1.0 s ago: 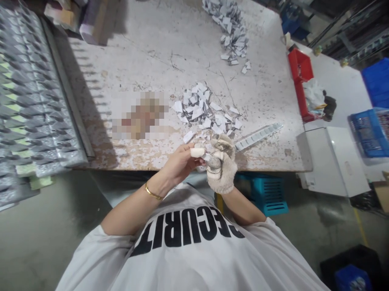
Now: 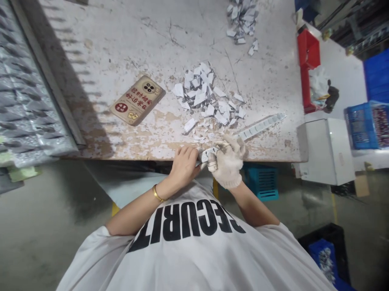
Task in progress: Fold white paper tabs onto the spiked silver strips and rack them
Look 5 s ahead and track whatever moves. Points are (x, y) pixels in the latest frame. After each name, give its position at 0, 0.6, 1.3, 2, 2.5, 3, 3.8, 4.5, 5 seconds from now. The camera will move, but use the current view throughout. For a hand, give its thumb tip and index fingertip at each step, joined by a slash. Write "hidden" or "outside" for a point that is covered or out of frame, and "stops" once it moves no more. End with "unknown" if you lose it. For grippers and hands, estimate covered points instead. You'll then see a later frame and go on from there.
spiked silver strip: (239, 137) (238, 138) (240, 131) (259, 127) (259, 127) (259, 127) (241, 129) (233, 127) (233, 126)
white paper tab: hidden hidden hidden (206, 122) (217, 129) (230, 151) (221, 150) (207, 149) (207, 150)
left hand: (198, 162)/(198, 160) (200, 162)/(198, 160) (198, 159)/(190, 153) (213, 131)/(207, 128) (217, 141)/(211, 132) (232, 161)/(212, 168) (206, 161)/(195, 155) (203, 158)/(195, 155) (200, 159)/(196, 156)

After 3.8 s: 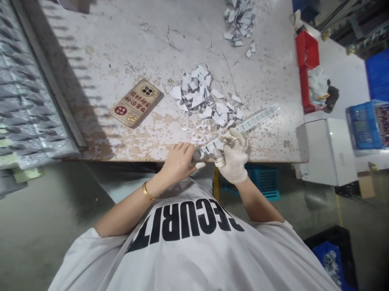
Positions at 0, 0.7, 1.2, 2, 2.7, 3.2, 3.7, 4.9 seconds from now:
spiked silver strip: (236, 131) (229, 129) (229, 128) (240, 129) (257, 121) (257, 121) (257, 121) (235, 128)
white paper tab: (218, 152) (205, 150) (205, 152) hidden hidden hidden hidden hidden
white paper tab: hidden hidden hidden (223, 107) (230, 132) (225, 131) (233, 136) (212, 145)
left hand: (203, 162)/(193, 156) (201, 160)/(193, 157) (198, 160)/(194, 157) (212, 121)/(220, 121) (234, 132)/(230, 130) (222, 134)/(205, 144) (225, 136)/(205, 143) (198, 161)/(199, 152)
right hand: (216, 150)/(217, 151) (210, 147)/(211, 151) (209, 148)/(210, 152) (241, 140)/(239, 143) (238, 122)/(226, 122) (235, 124)/(231, 125) (245, 130)/(234, 136) (217, 143)/(215, 142)

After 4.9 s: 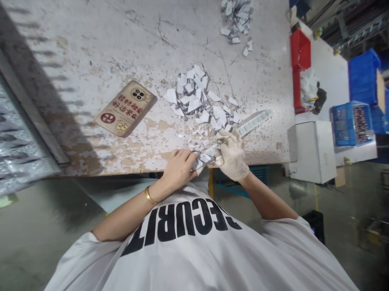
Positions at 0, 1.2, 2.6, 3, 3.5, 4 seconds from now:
spiked silver strip: (234, 136) (232, 136) (257, 134) (263, 136) stops
white paper tab: hidden hidden (223, 118) (229, 137) (248, 166) (237, 155)
left hand: (196, 168)/(197, 159) (194, 168)/(194, 161) (231, 127)/(221, 121) (233, 145)/(215, 149) (250, 175)/(222, 178) (233, 156)/(218, 164)
right hand: (216, 150)/(213, 149) (216, 150)/(213, 148) (243, 144)/(245, 141) (235, 135)/(232, 135) unknown

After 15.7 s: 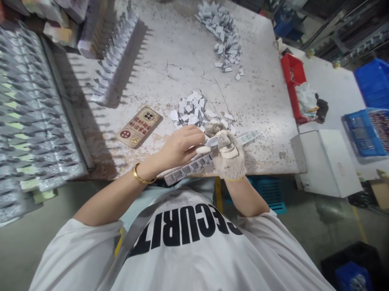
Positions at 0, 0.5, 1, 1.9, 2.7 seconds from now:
spiked silver strip: (210, 158) (210, 158) (210, 158) (211, 149) (212, 153)
white paper tab: (212, 142) (212, 148) (230, 150) (212, 156) hidden
left hand: (211, 149)/(196, 151) (214, 150)/(199, 153) (212, 158)/(205, 147) (199, 178)/(191, 171) (200, 132)/(201, 128)

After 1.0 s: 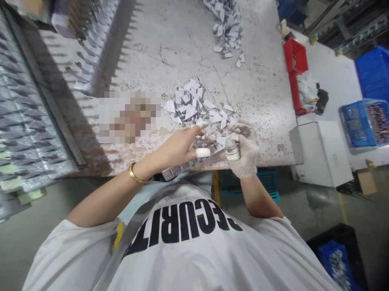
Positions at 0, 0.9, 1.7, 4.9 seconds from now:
white paper tab: (230, 144) (210, 150) hidden hidden
left hand: (212, 153)/(203, 141) (198, 173)/(189, 165) (197, 125)/(199, 120) (227, 139)/(214, 134)
right hand: (226, 140)/(224, 143) (212, 148)/(212, 150) (206, 159)/(209, 153) unknown

